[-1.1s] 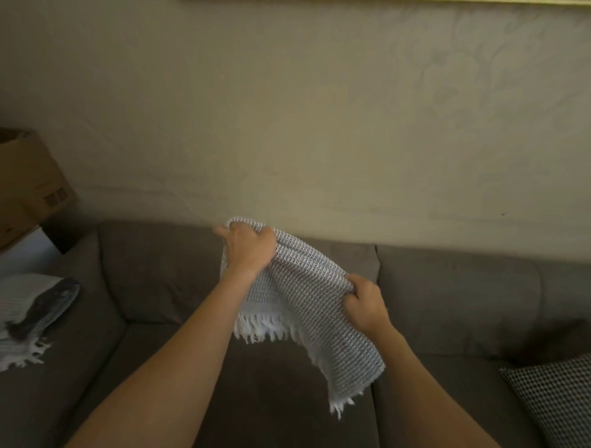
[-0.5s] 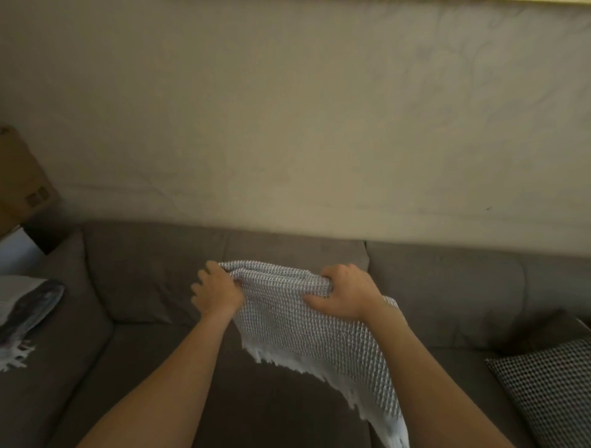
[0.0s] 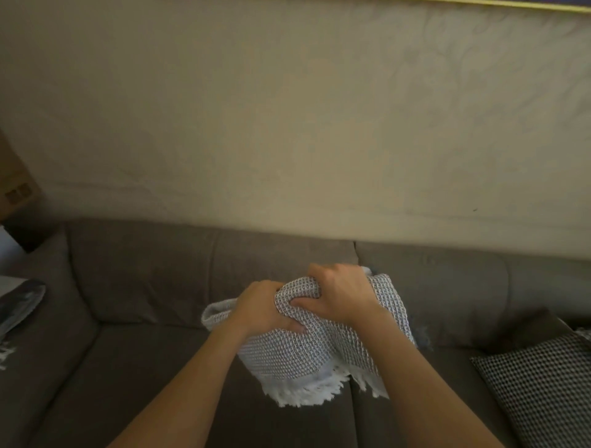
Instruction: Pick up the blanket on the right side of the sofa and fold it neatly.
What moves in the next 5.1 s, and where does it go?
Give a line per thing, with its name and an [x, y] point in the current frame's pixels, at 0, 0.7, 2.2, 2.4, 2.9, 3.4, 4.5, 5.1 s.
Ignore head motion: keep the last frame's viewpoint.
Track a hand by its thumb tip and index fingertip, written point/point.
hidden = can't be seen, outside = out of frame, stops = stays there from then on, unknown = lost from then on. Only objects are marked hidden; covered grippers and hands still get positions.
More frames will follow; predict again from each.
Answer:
gray and white fringed blanket: [309, 342] [311, 342] [318, 322] [314, 318] [318, 314] [306, 310] [336, 311] [325, 320]
left hand: [307, 331]/[293, 310] [302, 323]/[288, 306] [298, 275]/[307, 260] [288, 275]/[299, 256] [302, 268]/[307, 248] [283, 268]/[298, 242] [349, 281]/[334, 262] [312, 281]/[310, 275]
right hand: [292, 301]/[317, 284] [334, 324]/[353, 309] [331, 296]/[330, 284] [327, 289]/[323, 273] [328, 269]/[327, 259] [320, 308]/[325, 264] [363, 255]/[381, 232] [344, 289]/[343, 270]

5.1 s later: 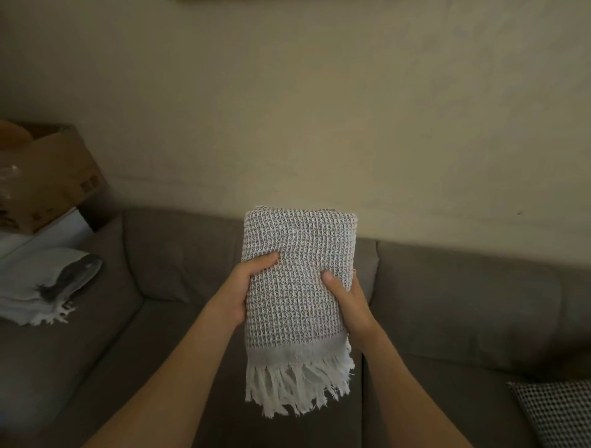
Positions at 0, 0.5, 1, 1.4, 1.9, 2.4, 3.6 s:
gray and white fringed blanket: [297, 303] [187, 299] [110, 293] [79, 301] [54, 286] [18, 260] [23, 261]
left hand: [284, 263]/[289, 259] [155, 247]/[178, 249] [92, 260]/[108, 255] [94, 280]/[98, 265] [64, 254]/[69, 246] [12, 263]/[26, 253] [22, 277]/[28, 244]
right hand: [319, 275]/[326, 258] [198, 275]/[226, 261] [137, 270]/[192, 245] [78, 278]/[94, 231] [67, 258]/[80, 240] [21, 226]/[44, 217] [20, 266]/[53, 239]

